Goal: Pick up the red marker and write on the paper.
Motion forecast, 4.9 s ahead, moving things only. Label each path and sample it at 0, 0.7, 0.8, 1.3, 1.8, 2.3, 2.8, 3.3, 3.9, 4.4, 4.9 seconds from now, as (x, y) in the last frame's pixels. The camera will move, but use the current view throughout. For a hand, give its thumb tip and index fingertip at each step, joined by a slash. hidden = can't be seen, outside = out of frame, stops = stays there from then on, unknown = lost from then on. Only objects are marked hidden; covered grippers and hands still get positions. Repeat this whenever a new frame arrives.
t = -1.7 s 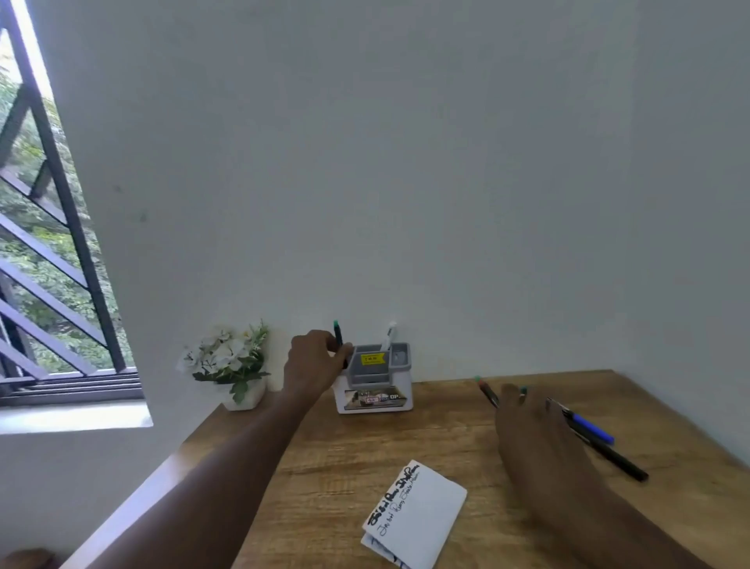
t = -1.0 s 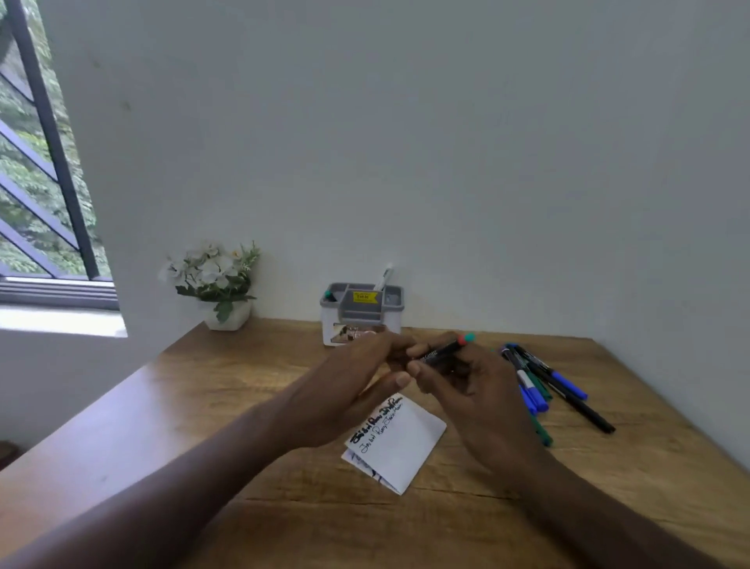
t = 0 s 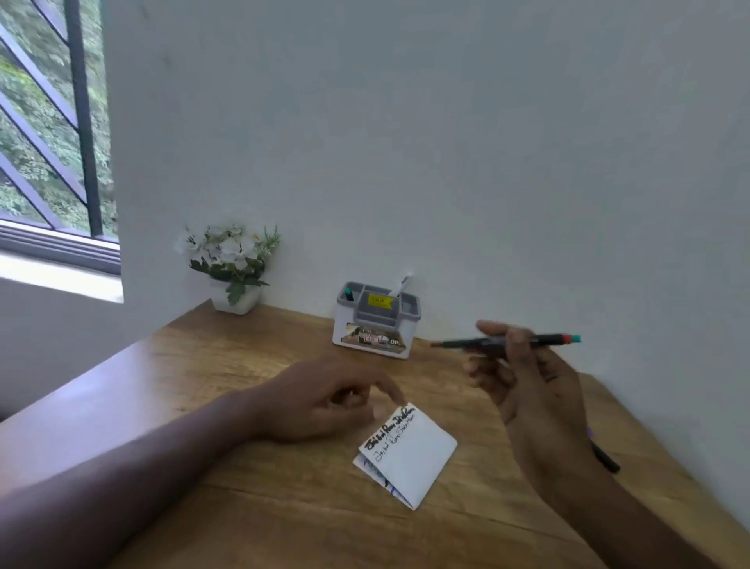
red marker: (506, 343) (449, 420) (448, 420) (447, 423) (447, 420) (449, 420) (452, 421) (458, 414) (455, 417) (459, 414) (458, 411)
left hand: (379, 407)/(401, 395) (377, 445)/(399, 411) stops
right hand: (519, 333)/(479, 332) (408, 451)/(403, 448) (408, 448)/(404, 447) (399, 452)/(400, 451) (400, 445)/(402, 447) (402, 441)/(404, 443) (404, 443)/(406, 445) (411, 433)/(412, 434) (412, 435)/(411, 439) (414, 434)/(415, 437) (414, 428)/(415, 432)

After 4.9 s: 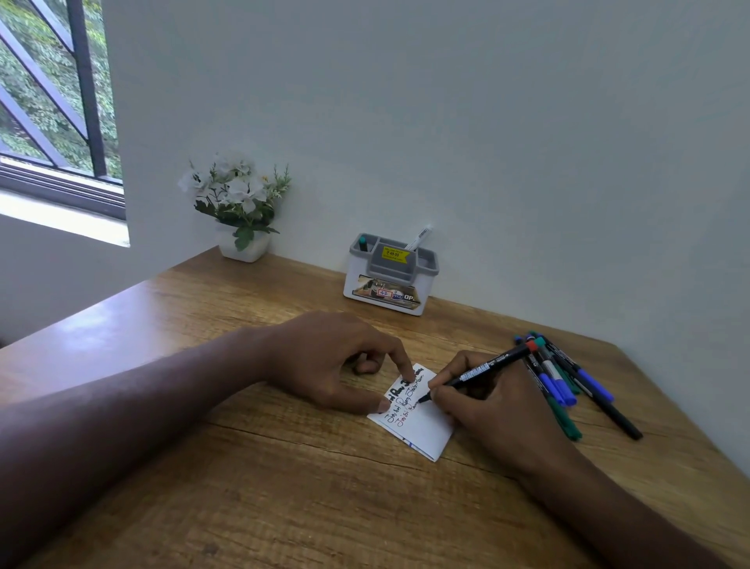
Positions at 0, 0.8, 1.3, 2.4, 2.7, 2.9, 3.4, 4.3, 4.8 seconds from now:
red marker: (480, 370) (480, 366) (480, 368) (488, 364) (488, 363) (488, 362) stops
right hand: (432, 385)/(432, 389) (432, 379)/(434, 382) (433, 384)/(435, 388) (439, 375)/(439, 380) (442, 373)/(440, 376) (443, 371)/(442, 375) (444, 370)/(443, 373) stops

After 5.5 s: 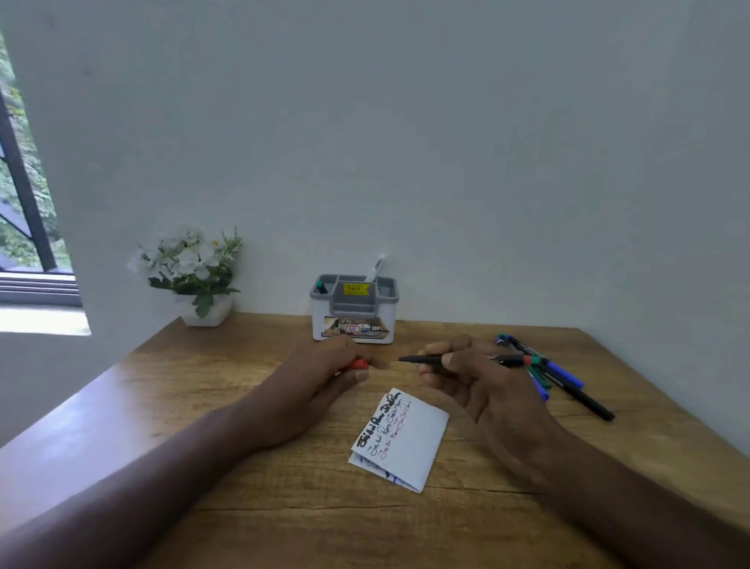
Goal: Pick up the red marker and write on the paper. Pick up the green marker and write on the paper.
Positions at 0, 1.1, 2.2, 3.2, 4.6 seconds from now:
red marker: (469, 360) (444, 361) (382, 274) (380, 283) (380, 283)
green marker: (540, 420) (540, 420) (509, 362) (428, 347) (449, 345)
left hand: (363, 372)/(385, 361) (396, 374)/(404, 368) (377, 278)/(369, 285) (390, 374)/(406, 372) (374, 389)/(396, 379)
right hand: (442, 360)/(430, 354) (411, 361)/(411, 359) (496, 358)/(500, 368) (419, 353)/(411, 347) (439, 348)/(444, 337)

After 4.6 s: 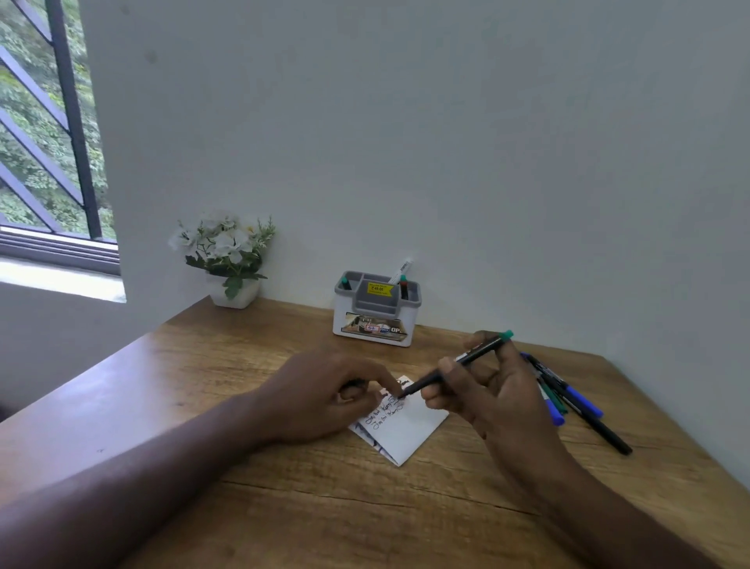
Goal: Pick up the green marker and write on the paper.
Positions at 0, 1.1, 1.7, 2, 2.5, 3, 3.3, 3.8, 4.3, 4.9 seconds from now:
green marker: (457, 363) (434, 407) (435, 410) (439, 406) (442, 401) (443, 403) (444, 402) (449, 397) stops
left hand: (379, 396)/(401, 389) (370, 418)/(387, 400) stops
right hand: (447, 364)/(453, 353) (388, 430)/(388, 430) (390, 437)/(390, 438) (393, 431)/(393, 433) (394, 423)/(398, 423) (395, 428)/(397, 428) (397, 424)/(400, 426) (402, 415)/(403, 417) stops

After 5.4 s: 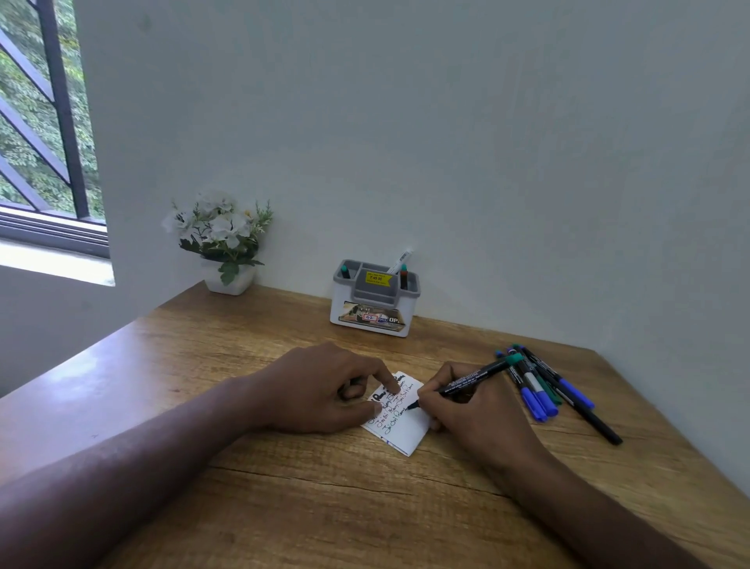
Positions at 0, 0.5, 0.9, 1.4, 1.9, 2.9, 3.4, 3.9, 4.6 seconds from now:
right hand: (420, 390)/(422, 395) (417, 390)/(419, 393) (419, 393)/(420, 395) (424, 386)/(426, 390) (422, 385)/(424, 389) (426, 380)/(427, 381) (426, 382)/(429, 384) (428, 378)/(430, 380) (434, 375)/(433, 380)

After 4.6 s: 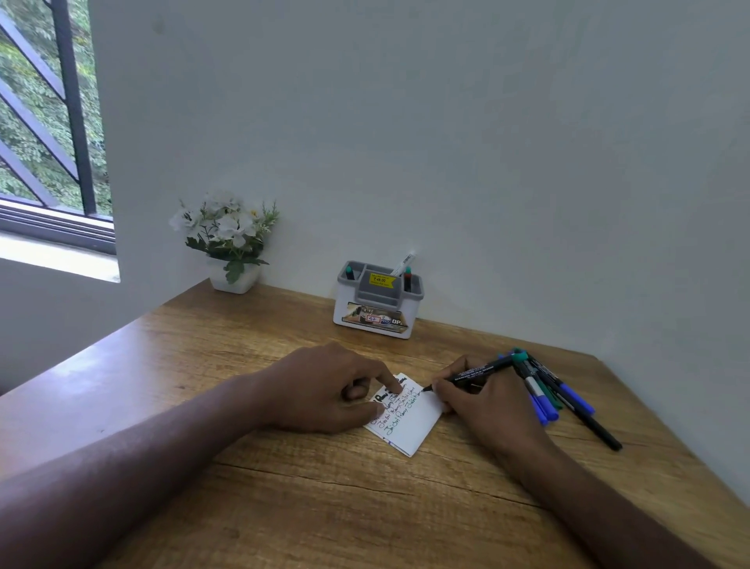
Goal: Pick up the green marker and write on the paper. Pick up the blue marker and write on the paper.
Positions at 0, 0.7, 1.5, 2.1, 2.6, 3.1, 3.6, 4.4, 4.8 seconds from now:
green marker: (476, 373) (474, 366) (482, 363) (446, 370) (446, 370) (363, 224) (360, 267) (368, 271) (368, 271)
blue marker: (537, 407) (537, 407) (537, 407) (537, 407) (537, 407) (537, 407) (537, 407) (512, 425) (489, 345)
left hand: (382, 405)/(401, 385) (381, 363)/(393, 355) (380, 362)/(397, 348) (385, 377)/(407, 358) (412, 373)/(427, 354) (366, 264)/(355, 174) (356, 245)/(358, 247) (386, 357)/(392, 352) (426, 360)/(432, 336)
right hand: (437, 378)/(437, 382) (463, 361)/(453, 352) (467, 359)/(459, 350) (442, 373)/(439, 362) (416, 366)/(420, 359) (430, 380)/(442, 357) (452, 368)/(450, 358) (506, 382)/(510, 370) (476, 328)/(470, 339)

